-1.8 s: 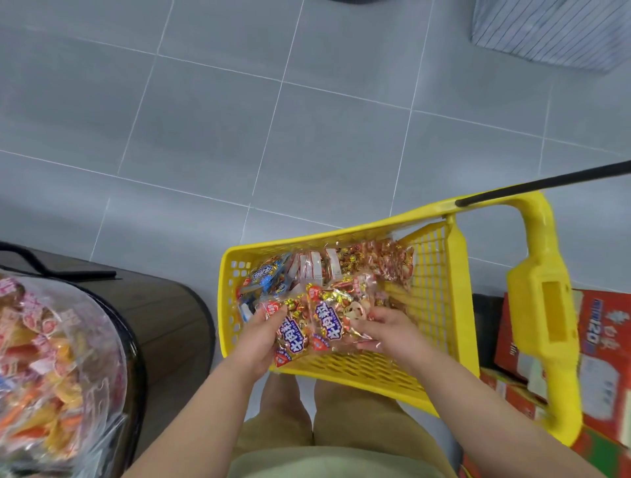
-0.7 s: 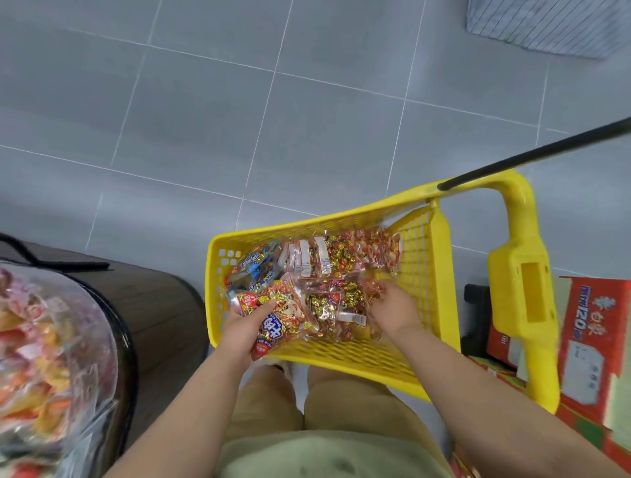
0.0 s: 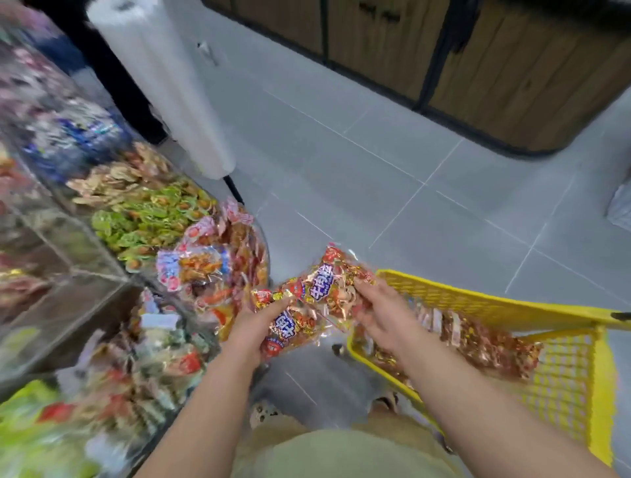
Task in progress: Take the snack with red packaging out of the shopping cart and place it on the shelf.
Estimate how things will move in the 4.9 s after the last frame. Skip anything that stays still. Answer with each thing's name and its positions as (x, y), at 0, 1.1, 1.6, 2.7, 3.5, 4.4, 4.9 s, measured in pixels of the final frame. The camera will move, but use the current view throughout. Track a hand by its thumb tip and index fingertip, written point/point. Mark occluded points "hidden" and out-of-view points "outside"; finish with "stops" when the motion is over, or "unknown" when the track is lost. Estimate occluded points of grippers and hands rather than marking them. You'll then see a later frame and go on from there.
red beef snack packet: (271, 323) outside outside outside outside outside outside
red beef snack packet: (294, 320) outside outside outside outside outside outside
red beef snack packet: (335, 284) outside outside outside outside stops
left hand: (291, 301)/(272, 290) outside outside outside outside outside outside
right hand: (351, 283)/(350, 274) (28, 376)/(30, 326) outside (4, 311)/(30, 264) outside/(36, 237) outside/(6, 272) (1, 304)/outside

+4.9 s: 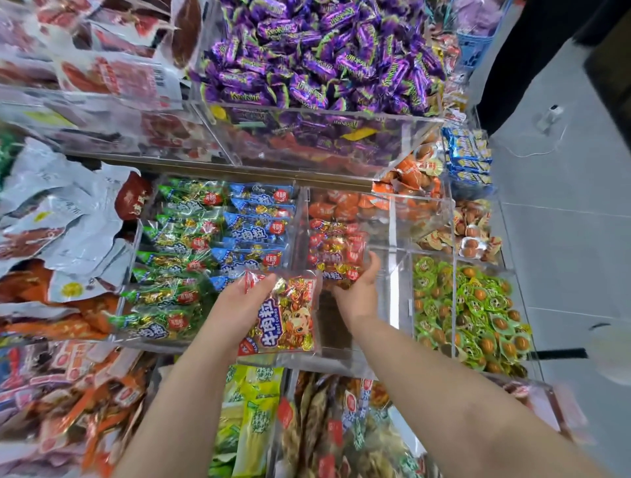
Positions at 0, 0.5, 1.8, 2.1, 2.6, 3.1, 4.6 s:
red beef snack packet: (282, 313) (285, 312) (289, 310) (287, 312) (295, 308) (348, 288) (331, 285)
left hand: (280, 272)/(278, 282) (282, 272)/(285, 282) (286, 268)/(287, 276) (286, 270)/(285, 277) (282, 296)/(283, 282) (307, 266)/(275, 232) (299, 300)/(280, 256)
right hand: (328, 286)/(364, 252) (319, 296)/(376, 255) (312, 282)/(337, 239) (320, 296)/(363, 247) (355, 280)/(394, 255) (353, 298)/(363, 279) (309, 295)/(346, 269)

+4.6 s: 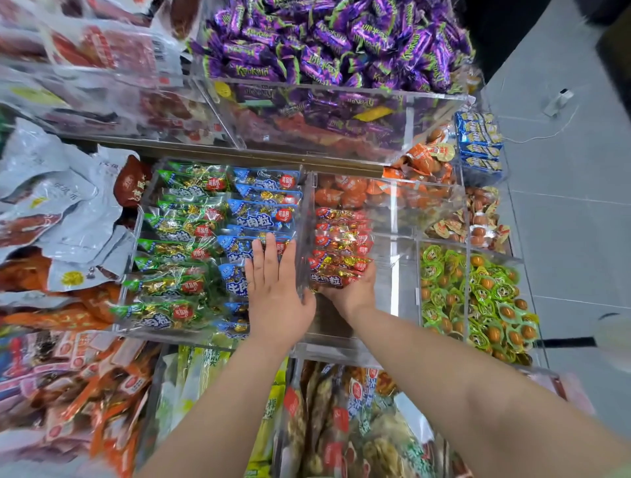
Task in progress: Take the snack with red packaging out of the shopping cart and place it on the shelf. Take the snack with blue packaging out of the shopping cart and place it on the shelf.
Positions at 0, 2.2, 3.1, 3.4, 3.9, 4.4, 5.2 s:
left hand: (306, 289)/(287, 244) outside outside outside outside outside outside
right hand: (315, 284)/(353, 257) outside outside outside outside outside outside

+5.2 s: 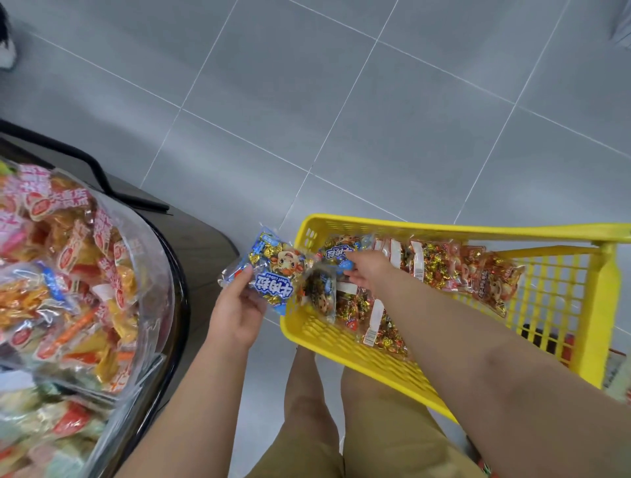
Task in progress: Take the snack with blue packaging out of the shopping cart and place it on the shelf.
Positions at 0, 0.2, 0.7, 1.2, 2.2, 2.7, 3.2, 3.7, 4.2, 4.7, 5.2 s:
blue beef snack packet: (269, 270) (267, 278) (273, 301) (235, 306) (156, 443) hidden hidden hidden hidden hidden hidden
blue beef snack packet: (340, 254) (348, 260) (311, 290) (256, 310) (193, 424) outside outside outside outside outside outside
blue beef snack packet: (322, 293) (322, 293) (320, 296) (317, 299) (266, 452) outside hidden hidden hidden hidden hidden
left hand: (257, 269)/(260, 266) (243, 267)/(260, 264) (261, 269)/(285, 275) (242, 298)/(240, 291) (164, 414)/(157, 407) outside outside outside outside outside outside
right hand: (344, 253)/(347, 255) (362, 267)/(364, 266) (331, 294)/(331, 292) (323, 298)/(328, 297) (315, 346)/(313, 341) outside outside outside outside outside outside

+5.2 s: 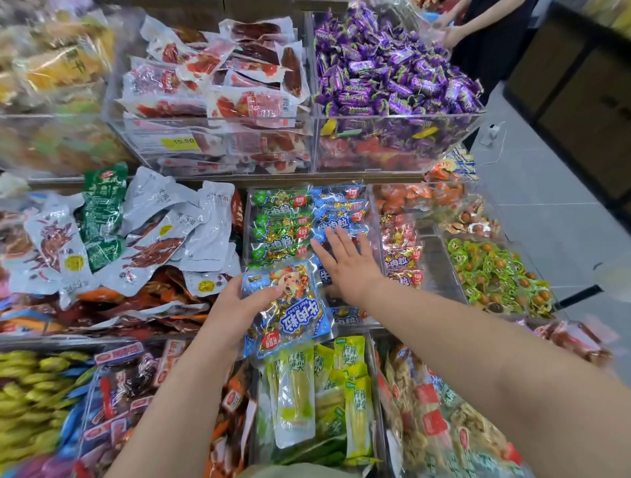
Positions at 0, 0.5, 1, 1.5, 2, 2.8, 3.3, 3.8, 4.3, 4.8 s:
blue beef snack packet: (288, 306) (288, 305) (288, 303) (339, 261) (346, 275) (340, 276) (339, 280) (339, 281) (338, 280) (330, 286)
left hand: (285, 290)/(273, 277) (287, 288)/(272, 276) (284, 268)/(251, 262) (302, 265)/(275, 263) (274, 265)/(257, 272) (275, 272)/(265, 274) (277, 273)/(267, 272) stops
right hand: (323, 281)/(315, 234) (317, 285)/(320, 235) (347, 248)/(340, 251) (339, 266)/(349, 258) (360, 259)/(359, 246) (333, 294)/(331, 251) (331, 298)/(332, 271) (330, 297)/(327, 261) (332, 291)/(331, 270) (319, 291)/(328, 221)

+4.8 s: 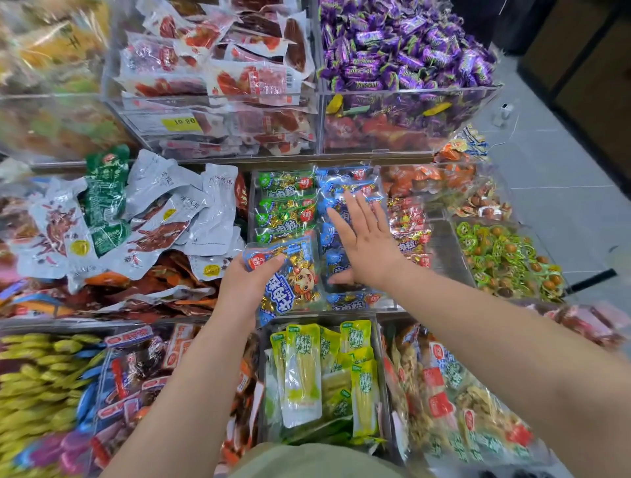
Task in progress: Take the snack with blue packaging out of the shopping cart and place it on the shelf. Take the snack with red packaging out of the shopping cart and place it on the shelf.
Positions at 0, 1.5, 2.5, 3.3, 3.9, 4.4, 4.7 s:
blue beef snack packet: (285, 278) (327, 278) (347, 245) stops
left hand: (284, 256)/(276, 255) (345, 240)/(329, 250) (323, 295)/(302, 223) (320, 296)/(295, 223) (325, 293)/(297, 222) (398, 334)/(388, 318) (490, 476)/outside
right hand: (325, 275)/(334, 203) (334, 291)/(327, 213) (338, 265)/(361, 225) (324, 288)/(335, 230) (323, 283)/(328, 222) (455, 328)/(450, 309) outside

